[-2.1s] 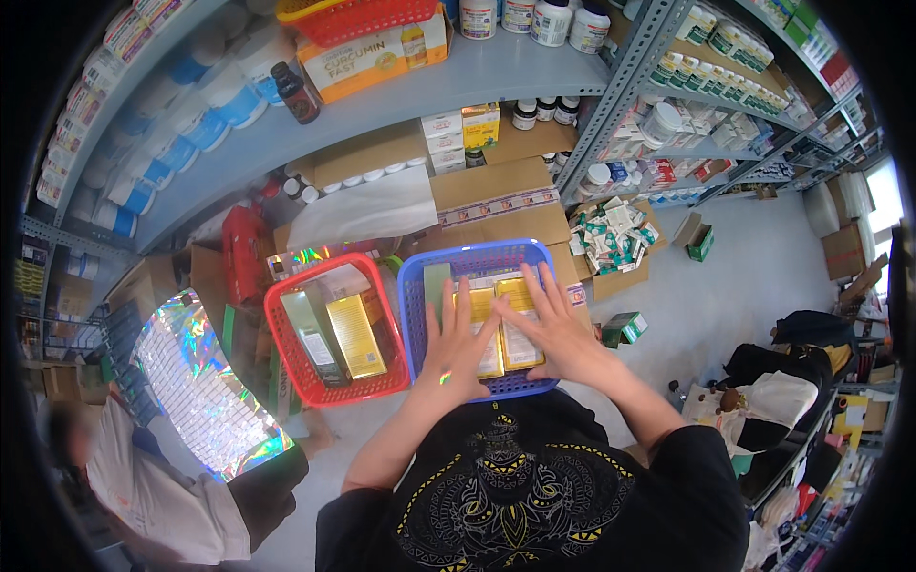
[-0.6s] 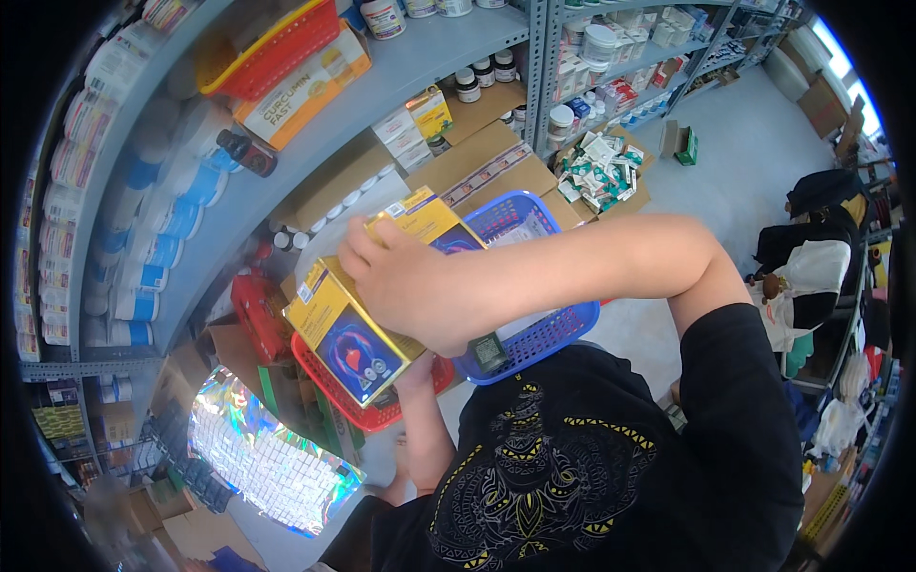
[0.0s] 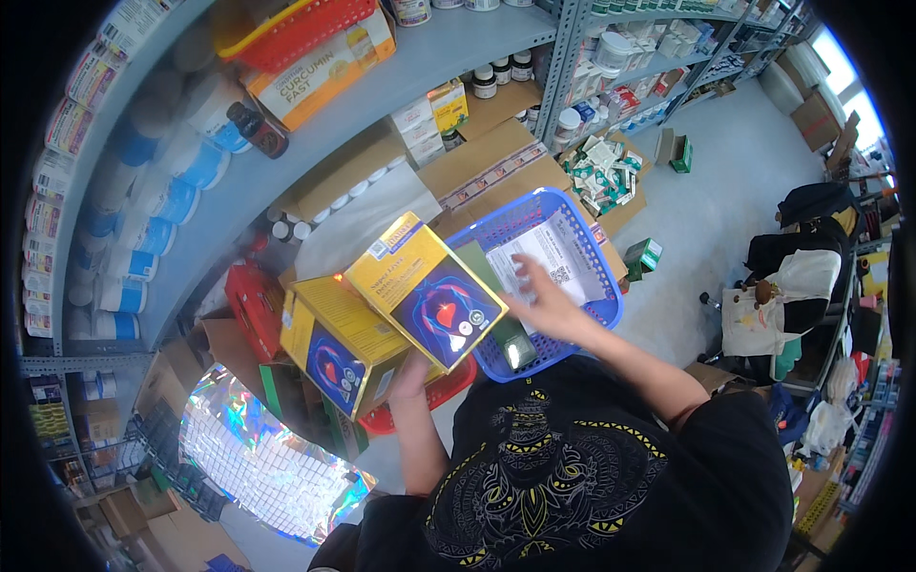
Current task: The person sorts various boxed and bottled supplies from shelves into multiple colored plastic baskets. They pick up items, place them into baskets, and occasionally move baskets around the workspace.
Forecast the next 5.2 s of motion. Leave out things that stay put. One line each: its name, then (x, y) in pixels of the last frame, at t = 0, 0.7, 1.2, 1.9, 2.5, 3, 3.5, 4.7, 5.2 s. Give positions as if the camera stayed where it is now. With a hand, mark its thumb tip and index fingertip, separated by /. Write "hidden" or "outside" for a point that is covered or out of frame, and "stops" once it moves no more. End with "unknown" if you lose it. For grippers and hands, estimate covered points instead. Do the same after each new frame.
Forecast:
gold and blue supplement box: (338, 347) hidden hidden hidden hidden (414, 324) (453, 315) (431, 338) (430, 336)
gold and blue supplement box: (425, 292) hidden hidden hidden hidden (502, 253) (521, 260) (489, 245) (494, 261)
long green box: (498, 315) (566, 230) (549, 260) (524, 259) (489, 271) stops
blue plastic basket: (535, 283) (535, 283) (535, 283) (531, 294) (519, 297) (512, 307) stops
right hand: (501, 302)/(513, 252) (559, 260)/(584, 203) (559, 274)/(569, 221) (516, 218)/(490, 203) (461, 247)/(439, 227) (527, 264)/(508, 214) (540, 274)/(528, 214) (516, 276)/(526, 193) (525, 296)/(511, 292)

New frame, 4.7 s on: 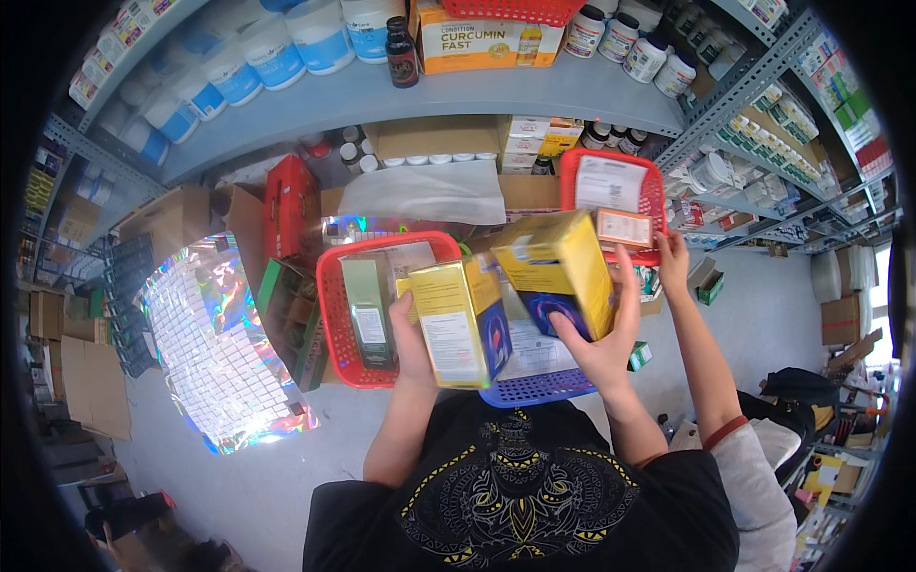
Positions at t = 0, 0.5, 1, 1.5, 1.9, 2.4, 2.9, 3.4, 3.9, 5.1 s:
gold and blue supplement box: (459, 323) (459, 322) (488, 314) (486, 303) (484, 293) (482, 280) (483, 286) (520, 342) stops
gold and blue supplement box: (558, 275) (547, 289) (568, 299) (569, 361) (569, 361) (569, 361) (569, 361) (584, 362) (593, 359) (593, 359)
holographic sticker sheet with white backing: (418, 197) (418, 197) (418, 197) (418, 197) (418, 197) (418, 197) (418, 197) (418, 197) (402, 207) (471, 138)
left hand: (406, 294)/(453, 276) (417, 320)/(450, 292) (487, 326)/(471, 270) (500, 343)/(510, 304) (496, 322)/(501, 299) (481, 290)/(452, 232) (489, 304)/(450, 240) (511, 374)/(473, 301) (446, 322)/(430, 282) (445, 87)/(469, 102)
right hand: (562, 312)/(610, 251) (552, 332)/(550, 322) (547, 346)/(554, 316) (467, 334)/(448, 322) (459, 328)/(449, 318) (503, 243)/(508, 237) (491, 253)/(503, 249) (598, 392)/(583, 323) (485, 185)/(482, 181) (523, 119)/(526, 103)

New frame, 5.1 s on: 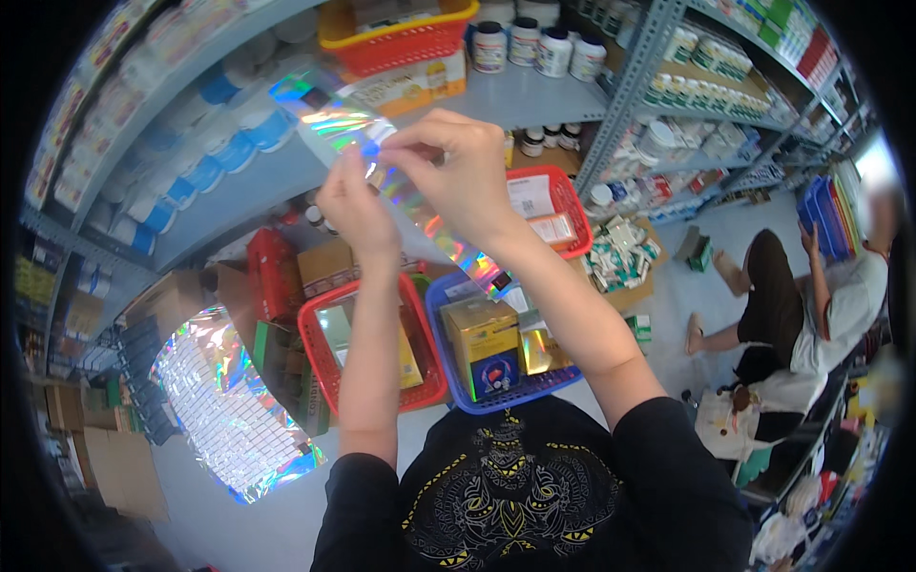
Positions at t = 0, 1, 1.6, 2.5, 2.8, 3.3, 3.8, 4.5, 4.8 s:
gold and blue supplement box: (482, 349) (534, 292) (516, 286) (487, 361) (486, 355) (489, 376) stops
gold and blue supplement box: (542, 345) (542, 345) (542, 345) (555, 359) (545, 339) stops
holographic sticker sheet with white backing: (389, 183) (404, 208) stops
orange and white box: (551, 229) (551, 229) (551, 229) (551, 229) (551, 229) (530, 198) (443, 222) (237, 360) (263, 363)
red plastic basket: (541, 213) (541, 213) (541, 213) (541, 213) (541, 213) (541, 213) (532, 215) (386, 310) (375, 324)
left hand: (346, 150)/(371, 156) (550, 317)/(523, 269) (532, 322)/(497, 276) (487, 382)/(468, 337) (482, 387)/(478, 339) (465, 325)/(440, 282) (425, 226)/(424, 214) (225, 410)/(222, 365) (241, 404)/(241, 367)
right hand: (403, 160)/(401, 146) (590, 255)/(619, 200) (542, 277)/(606, 203) (573, 375)/(532, 310) (560, 308)/(538, 240) (554, 212)/(530, 139) (568, 199)/(595, 165) (496, 299)/(488, 216) (462, 330)/(457, 255)

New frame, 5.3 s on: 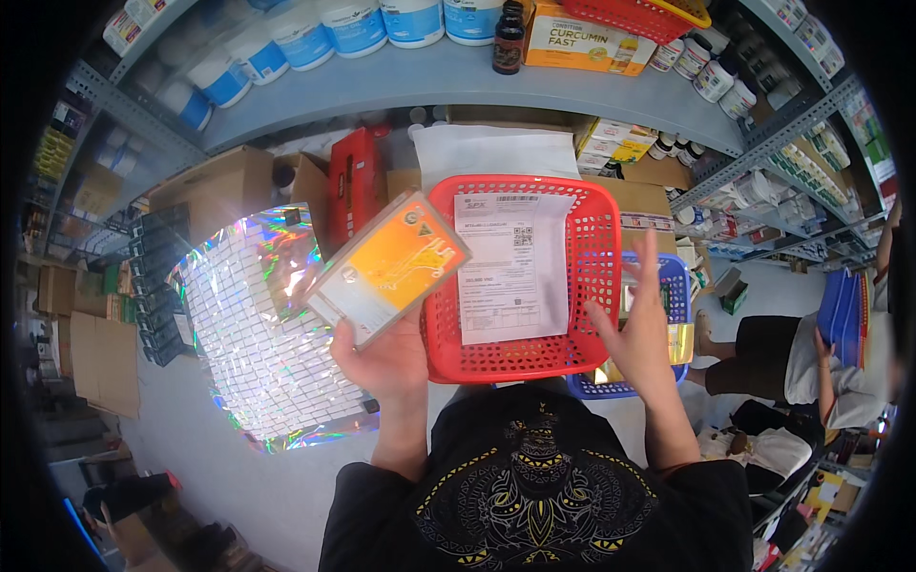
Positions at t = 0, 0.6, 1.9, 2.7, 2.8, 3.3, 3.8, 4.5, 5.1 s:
gold and blue supplement box: (610, 370) (610, 370) (610, 370) (610, 370) (610, 370) (610, 370) (648, 387) (417, 331) (433, 328)
gold and blue supplement box: (678, 342) (678, 342) (678, 342) (678, 342) (678, 342) (678, 342) (736, 345) (344, 345) (355, 346)
long green box: (652, 300) (652, 300) (652, 300) (652, 300) (652, 300) (652, 300) (642, 272) (397, 254) (406, 248)
blue plastic basket: (635, 326) (635, 326) (635, 326) (635, 326) (635, 326) (627, 320) (652, 323) (414, 276) (414, 268)
orange and white box: (386, 269) (530, 273) (509, 226) (510, 241) (522, 260) (512, 326) (433, 284) hidden hidden
red plastic basket: (521, 277) (520, 283) (520, 283) (520, 283) (520, 283) (509, 306) (464, 286) (519, 287) (517, 287)
left hand: (336, 320)/(342, 262) (455, 344)/(452, 276) (517, 256)/(465, 187) (513, 273)/(459, 206) (506, 285)/(466, 230) (421, 307)/(413, 271) (393, 314)/(390, 285) (338, 299)/(347, 287) (328, 322)/(340, 313)
right hand: (593, 306)/(654, 230) (585, 254)/(621, 172) (537, 236)/(535, 235) (561, 221)/(582, 193) (639, 217)/(662, 192) (667, 339)/(664, 316) (740, 343)/(736, 306) (600, 284)/(594, 275) (524, 287)/(527, 260)

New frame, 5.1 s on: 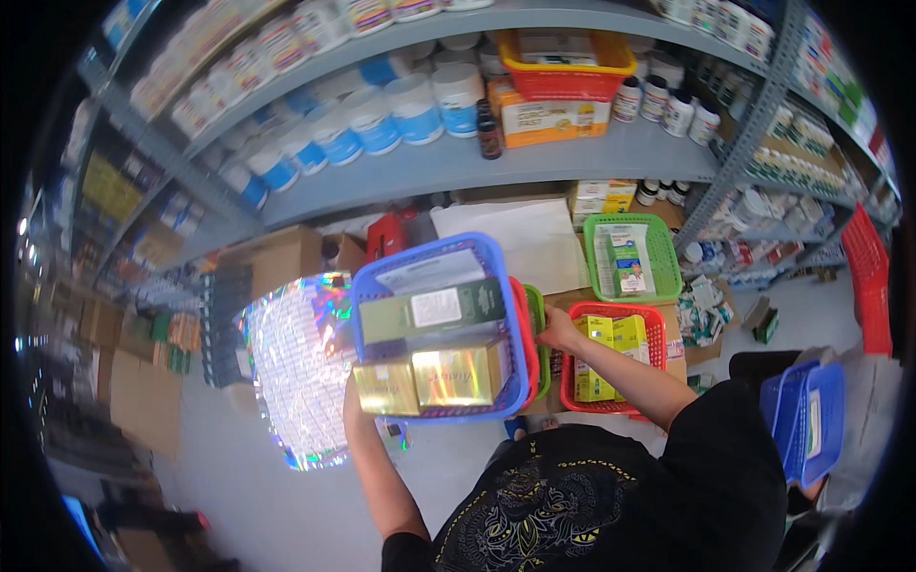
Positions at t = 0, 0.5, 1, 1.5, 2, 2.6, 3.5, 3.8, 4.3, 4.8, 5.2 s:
gold and blue supplement box: (455, 378) (437, 315) (408, 523) outside outside outside outside outside outside (257, 540) (246, 535)
gold and blue supplement box: (386, 389) (562, 292) (435, 495) (258, 566) (200, 568) outside outside outside (259, 562) (259, 527) (248, 524)
long green box: (431, 310) (440, 240) (343, 467) (245, 557) outside outside outside outside (255, 554) (256, 525) (247, 523)
blue plastic basket: (437, 326) (439, 338) outside outside outside outside outside outside (250, 557) (250, 527) (241, 524)
red plastic basket: (521, 336) (463, 411) outside outside outside outside outside outside (246, 536) (250, 513) (241, 515)
red plastic basket: (530, 357) (492, 489) outside hidden hidden hidden hidden hidden hidden hidden hidden
green plastic basket: (538, 343) hidden hidden hidden hidden hidden hidden hidden (236, 538) (236, 507) (227, 510)
left hand: (363, 363)/(373, 358) (380, 330)/(405, 324) (347, 546)/(359, 503) outside outside outside outside outside (255, 571)/(257, 567) (255, 540)/(259, 538) (252, 538)/(256, 535)

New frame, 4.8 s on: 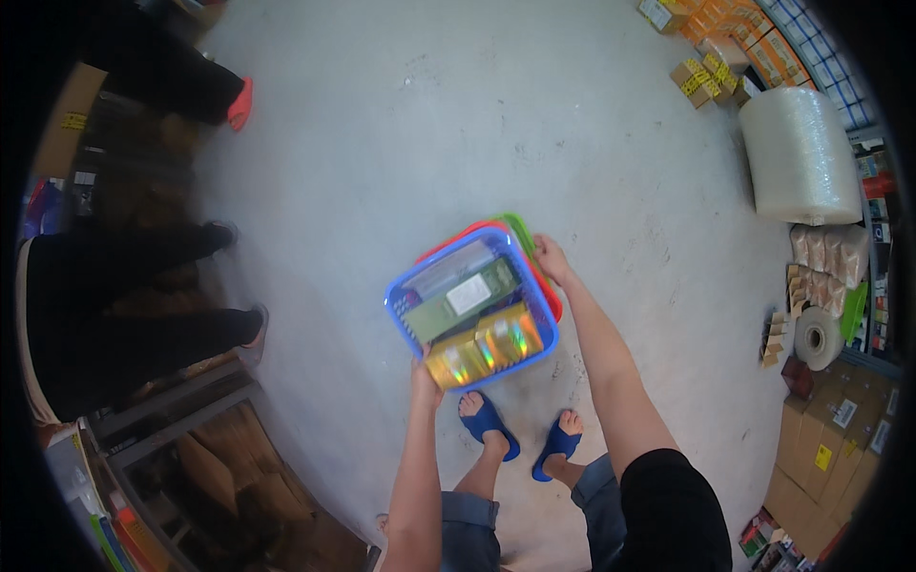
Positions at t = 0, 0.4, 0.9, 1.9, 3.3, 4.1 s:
gold and blue supplement box: (458, 362) (470, 350) (432, 464) (512, 378) hidden hidden
gold and blue supplement box: (508, 336) (522, 328) (480, 448) (540, 368) hidden hidden
long green box: (461, 299) (474, 293) (436, 417) hidden hidden hidden
blue plastic basket: (471, 309) (484, 302) (451, 423) (520, 373) hidden hidden
red plastic basket: (494, 265) (453, 238) (480, 288) (473, 304) hidden hidden
green plastic basket: (515, 236) (492, 218) (492, 218) (492, 218) hidden hidden
left hand: (426, 344)/(435, 337) (431, 334)/(444, 328) (403, 450)/(414, 444) (440, 454)/(439, 442) (748, 443)/(737, 440) (799, 558)/(798, 555)
right hand: (529, 249)/(530, 235) (549, 295)/(541, 285) (541, 292)/(536, 283) (529, 307)/(545, 291) (700, 538)/(697, 533) (785, 554)/(783, 552)

